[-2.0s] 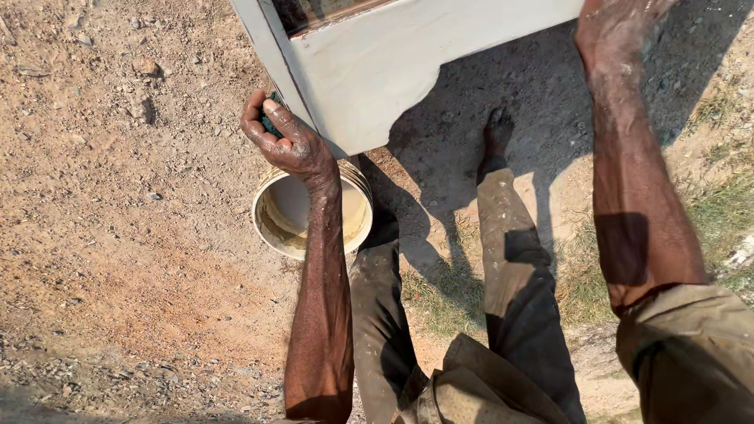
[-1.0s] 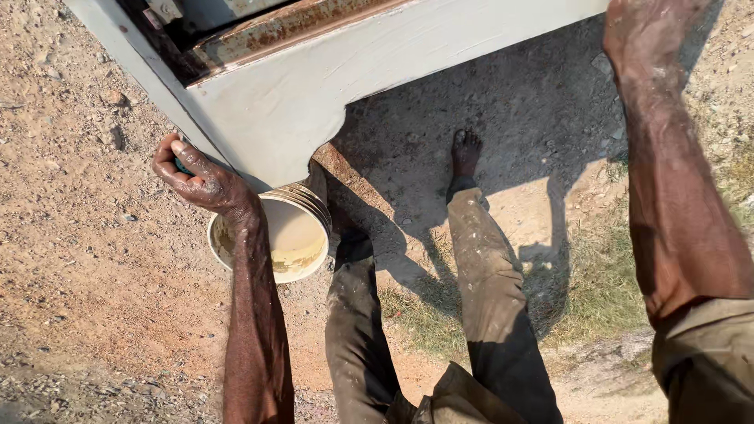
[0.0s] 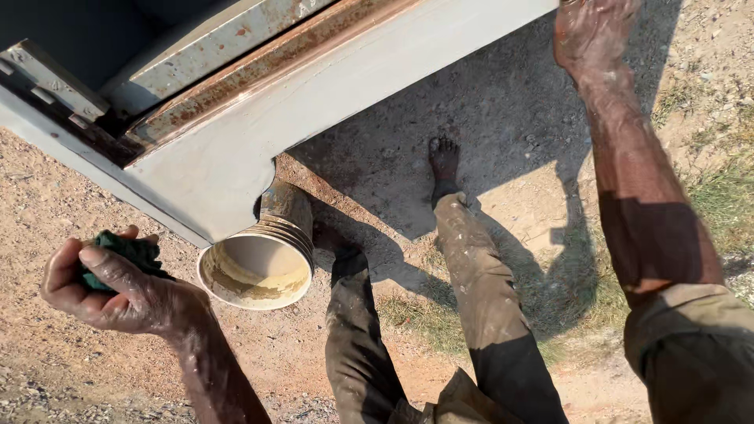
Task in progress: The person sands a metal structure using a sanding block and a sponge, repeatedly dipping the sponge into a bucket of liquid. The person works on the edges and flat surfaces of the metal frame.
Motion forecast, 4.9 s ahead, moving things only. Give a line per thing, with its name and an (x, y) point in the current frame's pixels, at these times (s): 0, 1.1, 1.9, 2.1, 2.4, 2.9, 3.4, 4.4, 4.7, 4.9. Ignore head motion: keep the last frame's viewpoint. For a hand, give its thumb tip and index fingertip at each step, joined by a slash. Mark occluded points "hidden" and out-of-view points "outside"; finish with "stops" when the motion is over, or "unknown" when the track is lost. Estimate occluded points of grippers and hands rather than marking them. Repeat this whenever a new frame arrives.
green sponge: (121, 259) hidden hidden (489, 2) (482, 17) (476, 7) (463, 17) hidden hidden hidden
left hand: (97, 254)/(86, 252) (521, 33)/outside (504, 21)/outside (500, 32)/outside (491, 38)/(507, 9) (486, 23)/outside (471, 30)/(490, 3) outside outside outside
right hand: (546, 2)/outside outside outside outside outside outside outside outside outside outside

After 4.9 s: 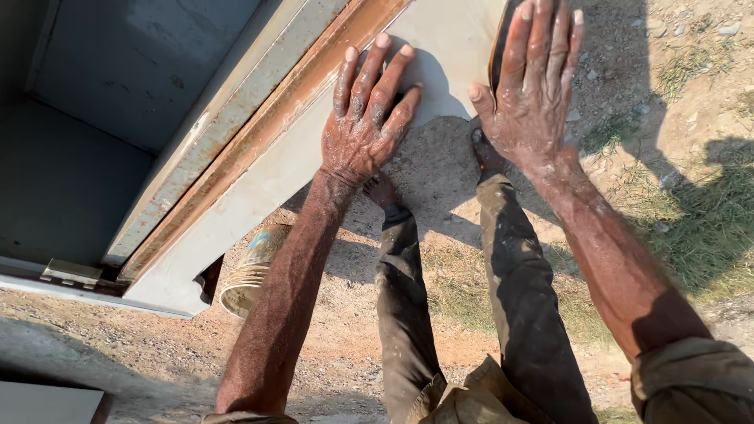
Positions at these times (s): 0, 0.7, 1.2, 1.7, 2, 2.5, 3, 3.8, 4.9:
flat dark sanding block: (502, 47) (477, 51) (507, 68) (512, 74) (515, 78) (521, 85) (495, 56) hidden (512, 75)
left hand: (408, 106)/(415, 92) (390, 114)/(398, 99) (378, 112)/(387, 97) (384, 114)/(394, 94) (377, 120)/(388, 102) (377, 115)/(389, 100) (379, 121)/(385, 105) (383, 113)/(392, 89) (375, 108)/(378, 83)
right hand: (465, 91)/(512, 25) (460, 98)/(477, 25) (477, 121)/(498, 45) (480, 110)/(506, 35) (497, 96)/(527, 18) (485, 130)/(525, 64) (496, 111)/(516, 41) (473, 50)/outside (490, 120)/(498, 43)

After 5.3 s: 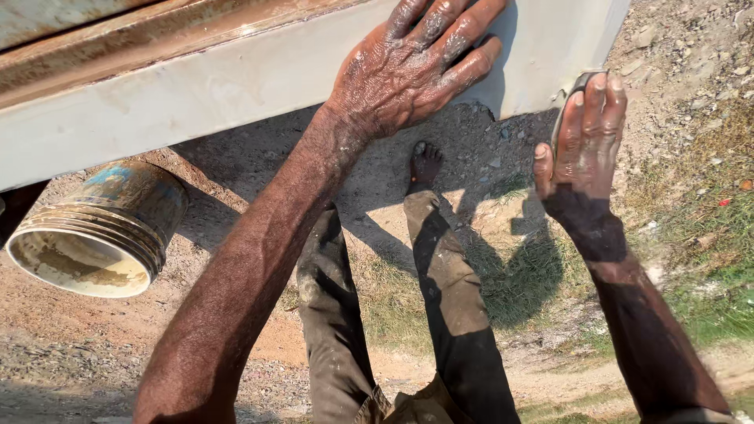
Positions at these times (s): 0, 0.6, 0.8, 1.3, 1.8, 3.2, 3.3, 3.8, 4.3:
flat dark sanding block: (571, 102) (567, 55) (548, 12) (551, 102) hidden (542, 63) (548, 97) (525, 138) (507, 169)
left hand: (440, 63)/(469, 43) (443, 69)/(469, 47) (439, 72)/(466, 48) (443, 58)/(475, 27) (429, 68)/(462, 37) (428, 70)/(462, 39) (427, 62)/(461, 32) (429, 76)/(447, 40) (411, 76)/(422, 52)
right hand: (545, 124)/(576, 80) (499, 112)/(548, 41) (508, 83)/(556, 21) (509, 109)/(557, 50) (492, 60)/outside (512, 97)/(561, 36) (500, 124)/(551, 60) (511, 121)/(558, 65) (520, 177)/(518, 145)

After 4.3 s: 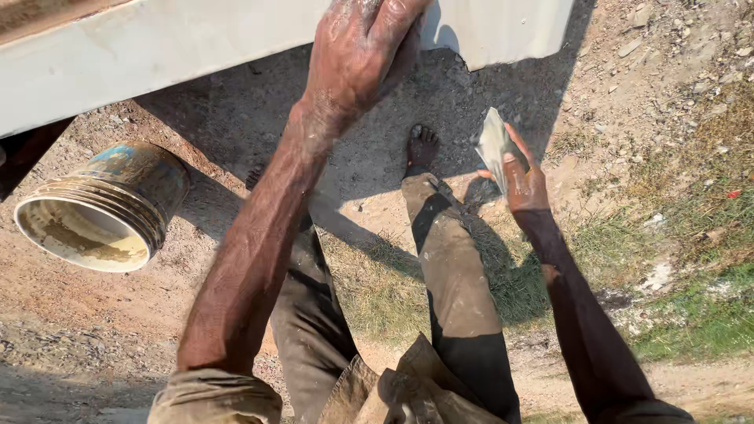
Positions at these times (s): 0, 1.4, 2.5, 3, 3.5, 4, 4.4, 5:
green sponge: hidden (169, 231) hidden hidden hidden hidden hidden (321, 144)
flat dark sanding block: (495, 147) (197, 195) (320, 197) (351, 196) (357, 189) (365, 182) (387, 168) (414, 157)
left hand: (405, 30)/outside (168, 223)/(168, 214) (63, 65)/outside outside outside outside outside (322, 142)/(325, 131)
right hand: (506, 155)/(507, 125) (207, 200)/(210, 185) (335, 202)/(336, 190) (352, 197)/(350, 185) (389, 188)/(398, 177) (363, 192)/(365, 182) (399, 168)/(400, 162) (414, 169)/(419, 147)

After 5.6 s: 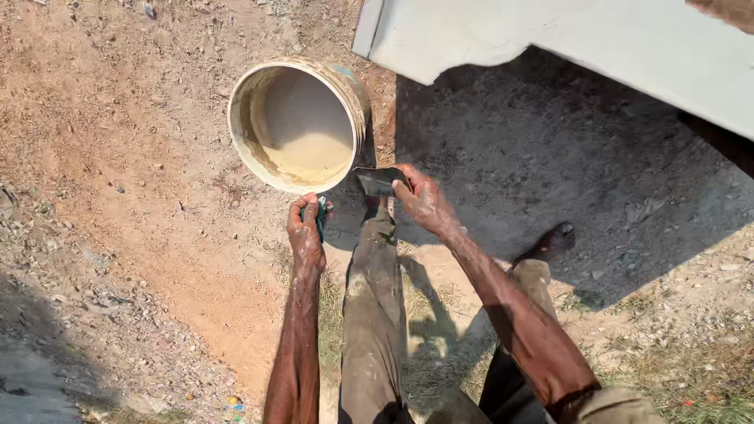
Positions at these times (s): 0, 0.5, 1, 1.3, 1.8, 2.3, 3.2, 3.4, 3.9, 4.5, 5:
green sponge: (320, 216) (294, 182) (320, 180) (311, 177) (314, 181) (308, 185) (288, 188) (291, 190) (290, 191) (371, 121) hidden
flat dark sanding block: (381, 180) (327, 134) (369, 185) (464, 168) (466, 85) (528, 105) (444, 169) (544, 186) (532, 136) (516, 74) (607, 32)
left hand: (313, 198)/(314, 196) (302, 172)/(295, 168) (325, 173)/(321, 166) (314, 169)/(309, 163) (317, 173)/(310, 167) (309, 179)/(303, 174) (295, 180)/(290, 175) (298, 182)/(292, 177) (302, 190)/(297, 185) (389, 118)/(385, 93) outside
right hand: (404, 177)/(398, 164) (327, 150)/(334, 141) (383, 191)/(380, 155) (456, 183)/(455, 141) (478, 129)/(451, 112) (524, 146)/(508, 115) (461, 175)/(456, 150) (526, 195)/(558, 161) (500, 96)/(567, 101) (478, 83)/(543, 83) (527, 67)/(585, 44)

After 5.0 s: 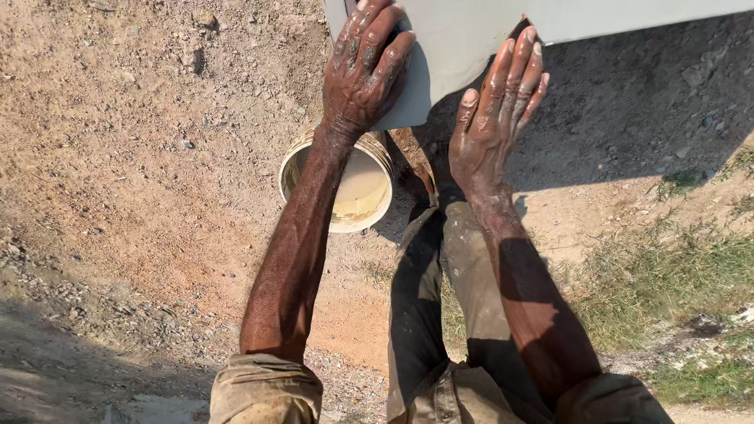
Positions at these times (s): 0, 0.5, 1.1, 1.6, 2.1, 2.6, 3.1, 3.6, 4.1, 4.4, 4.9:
green sponge: hidden hidden hidden hidden hidden (305, 62) (358, 95) (376, 64) (392, 33) (392, 34) (383, 15)
flat dark sanding block: (516, 33) (436, 86) (426, 101) (420, 111) hidden hidden hidden (435, 33) hidden hidden hidden
left hand: (401, 54)/(410, 33) (404, 65)/(404, 32) (401, 63)/(413, 37) (405, 67)/(420, 38) (404, 63)/(414, 38) (321, 57)/(324, 36) (385, 89)/(382, 67) (405, 40)/(410, 13) (402, 33)/outside (402, 36)/(404, 2) (395, 18)/outside
right hand: (467, 91)/(503, 51) (382, 105)/(416, 58) (447, 93)/(488, 57) (432, 98)/(475, 71) (407, 96)/(452, 63) (396, 58)/(428, 18) (420, 52)/(458, 8) (421, 67)/(441, 6) (433, 49)/outside (531, 10)/outside outside

